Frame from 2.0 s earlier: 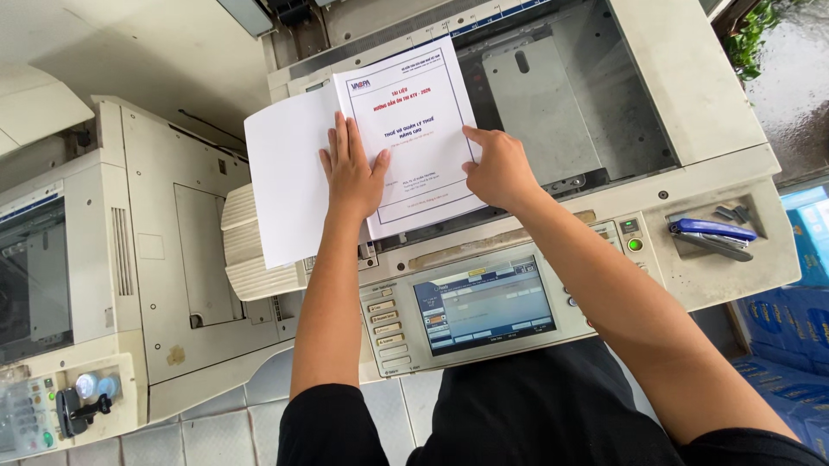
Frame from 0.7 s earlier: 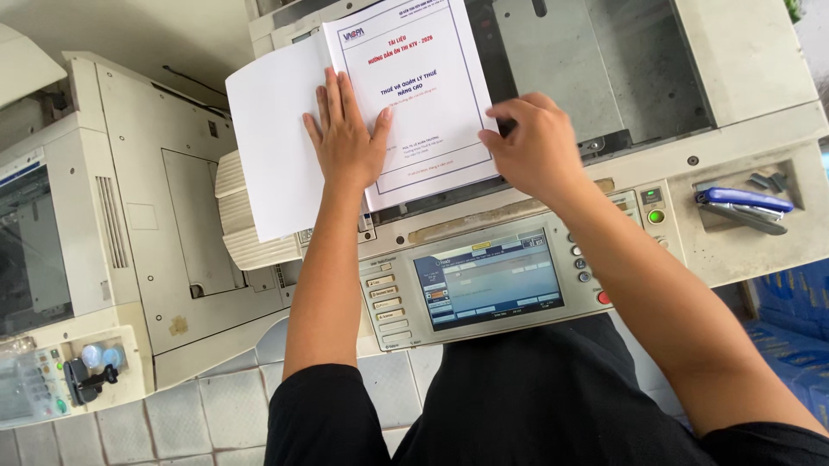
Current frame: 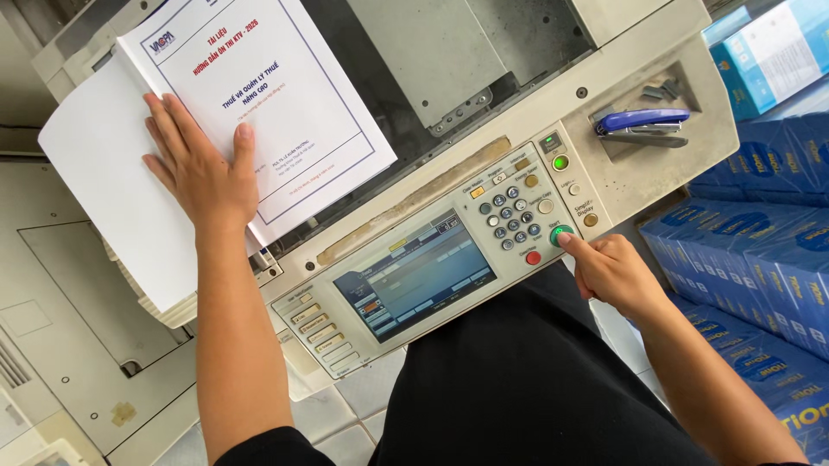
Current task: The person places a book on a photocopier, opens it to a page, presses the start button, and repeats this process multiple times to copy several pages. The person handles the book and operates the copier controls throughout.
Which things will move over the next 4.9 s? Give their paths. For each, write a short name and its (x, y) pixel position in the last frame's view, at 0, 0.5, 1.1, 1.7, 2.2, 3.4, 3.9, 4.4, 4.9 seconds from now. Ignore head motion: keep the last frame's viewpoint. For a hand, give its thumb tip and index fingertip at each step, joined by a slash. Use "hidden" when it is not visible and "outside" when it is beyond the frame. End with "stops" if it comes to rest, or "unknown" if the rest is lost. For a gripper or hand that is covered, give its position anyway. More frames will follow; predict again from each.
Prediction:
open white paperback book: (207, 136) (198, 140) (228, 126) (354, 65) (362, 58) hidden hidden (351, 91) (339, 110)
left hand: (250, 123)/(163, 97) (247, 128)/(161, 100) (292, 113)/(200, 83) (428, 34)/outside (428, 18)/outside unknown
right hand: (563, 235)/(585, 291) (577, 236)/(592, 279) (578, 230)/(600, 274) (581, 231)/(599, 275) (586, 230)/(600, 275) (578, 238)/(604, 273) (572, 241)/(590, 274) (599, 238)/(615, 282) (432, 196)/(426, 128)

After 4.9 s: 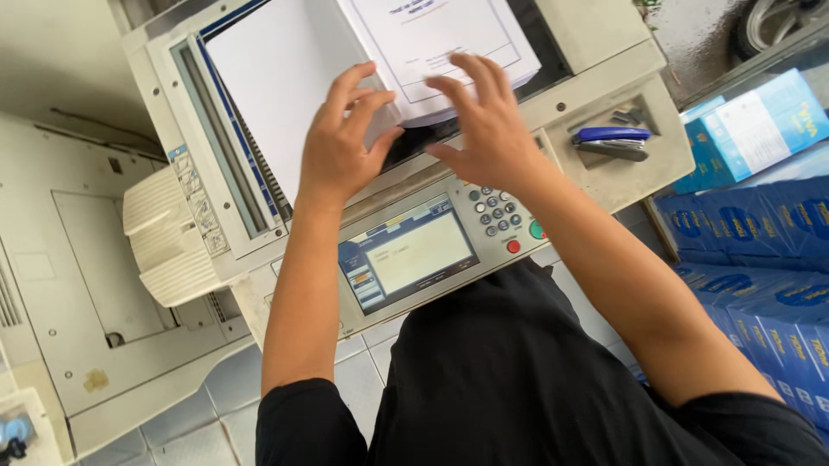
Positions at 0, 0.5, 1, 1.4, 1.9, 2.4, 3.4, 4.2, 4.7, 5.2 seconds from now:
open white paperback book: (365, 62) (359, 44) (303, 19) (298, 20) (299, 15) (302, 13) (298, 10) (305, 8) (297, 31) (306, 26)
left hand: (399, 133)/(390, 99) (367, 155)/(350, 127) (128, 136)/(89, 124) (79, 92)/(53, 70) (59, 88)/(54, 78) (29, 62)/(52, 63) (71, 113)/(57, 96) (268, 128)/(238, 105) outside (246, 42)/outside
right hand: (431, 149)/(428, 82) (436, 87)/(406, 71) outside outside outside outside outside outside outside outside

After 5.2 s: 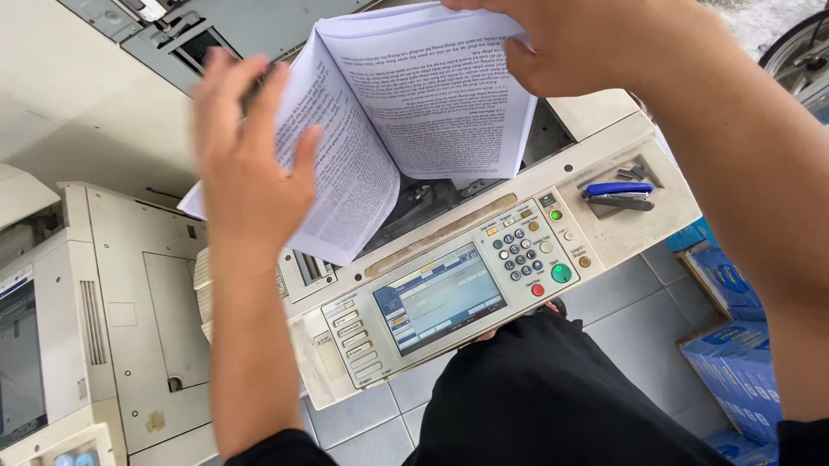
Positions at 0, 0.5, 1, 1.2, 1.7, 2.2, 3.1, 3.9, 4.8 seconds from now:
open white paperback book: (365, 114) (354, 123) (231, 130) (294, 197) (322, 218) (310, 194) (306, 186) stops
left hand: (326, 126)/(288, 69) (245, 164)/(232, 145) (110, 191)/(133, 179) (200, 276)/(216, 267) (344, 250)/(306, 216) (342, 194)/(303, 169) (340, 187)/(299, 157) (342, 182)/(298, 158) (340, 178)/(298, 157)
right hand: (510, 59)/(464, 2) (498, 71)/(495, 33) (386, 74)/(355, 65) (419, 163)/(393, 170) (437, 226)/(434, 183) (413, 198)/(417, 160) (409, 190)/(411, 151) (397, 175)/(410, 166) (379, 164)/(385, 151)

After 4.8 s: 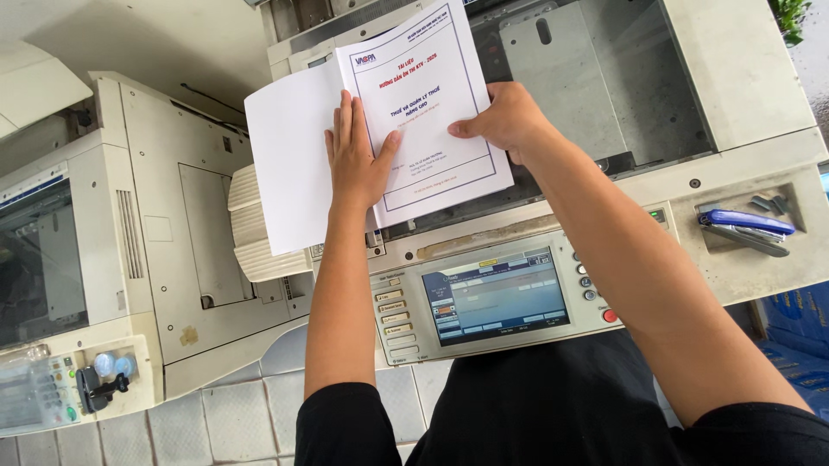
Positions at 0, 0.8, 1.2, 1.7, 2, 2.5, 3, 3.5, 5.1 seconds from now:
open white paperback book: (363, 138) (363, 136) (363, 127) (367, 120) (365, 128) (361, 129) (453, 117) (492, 93) (483, 108)
left hand: (398, 133)/(353, 98) (401, 133)/(353, 96) (401, 123)/(352, 85) (401, 116)/(354, 81) (400, 120)/(354, 82) (401, 128)/(354, 87) (507, 112)/(450, 67) (551, 73)/(488, 36) (536, 71)/(486, 51)
right hand: (452, 128)/(460, 111) (543, 150)/(556, 171) (646, 285)/(662, 333) (642, 285)/(644, 333) (647, 287)/(632, 316) (642, 284)/(631, 322) (641, 285)/(628, 320) (646, 284)/(633, 318) (642, 294)/(640, 325)

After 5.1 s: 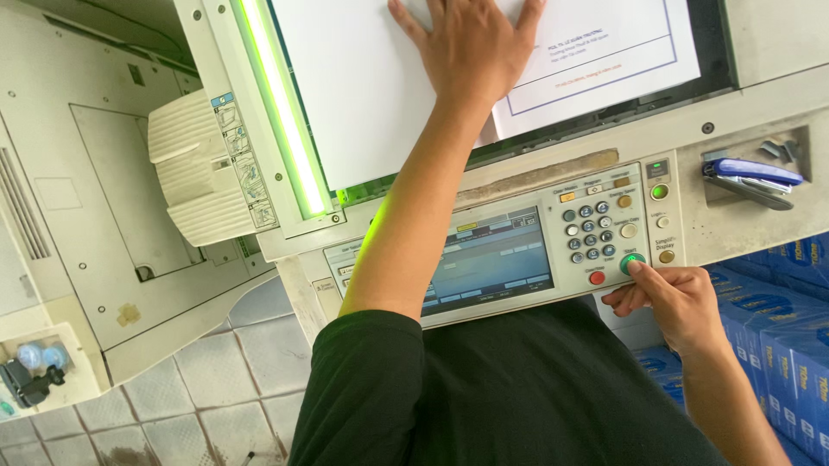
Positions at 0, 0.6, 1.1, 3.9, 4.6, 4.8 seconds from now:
open white paperback book: (469, 45) (464, 45) (468, 55) (456, 27) (465, 33) (454, 18)
left hand: outside outside (514, 171)/(506, 99) (93, 113)/(63, 122) (222, 203)/(160, 176) (461, 221)/(429, 154)
right hand: (635, 266)/(631, 298) (643, 266)/(641, 300) (654, 247)/(634, 259) outside outside outside

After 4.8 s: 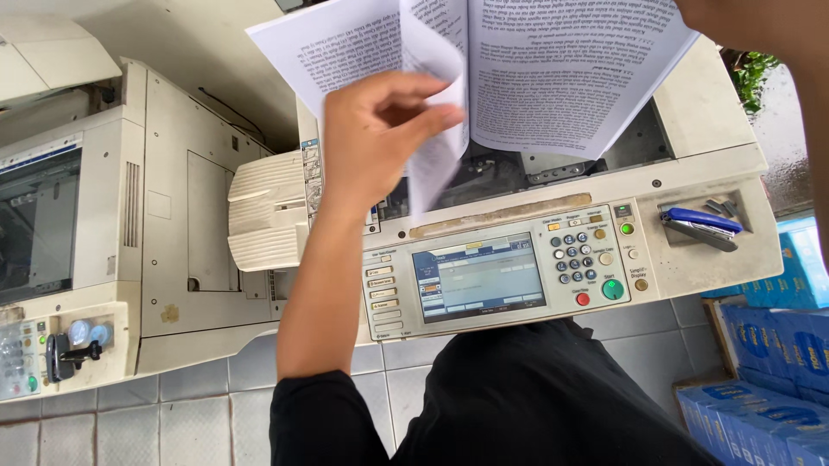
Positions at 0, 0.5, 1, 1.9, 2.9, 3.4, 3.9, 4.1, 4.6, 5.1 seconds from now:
open white paperback book: (466, 67) (468, 65) (464, 66) (343, 21) (379, 162) (375, 147) (373, 131) stops
left hand: (455, 113)/(444, 84) (640, 43)/(648, 5) (408, 75)/outside (217, 14)/(219, 11) (400, 157)/(375, 120) (408, 133)/(374, 100) (400, 115)/(371, 85) (402, 115)/(371, 85) (400, 111)/(370, 81) (403, 110)/(369, 78)
right hand: (676, 5)/(688, 13) (639, 7)/(668, 11) (653, 5)/outside (492, 6)/outside (496, 193)/(505, 158) (486, 175)/(495, 140) (480, 157)/(486, 123) (478, 155)/(486, 121) (475, 157)/(485, 116) (464, 106)/(465, 110)

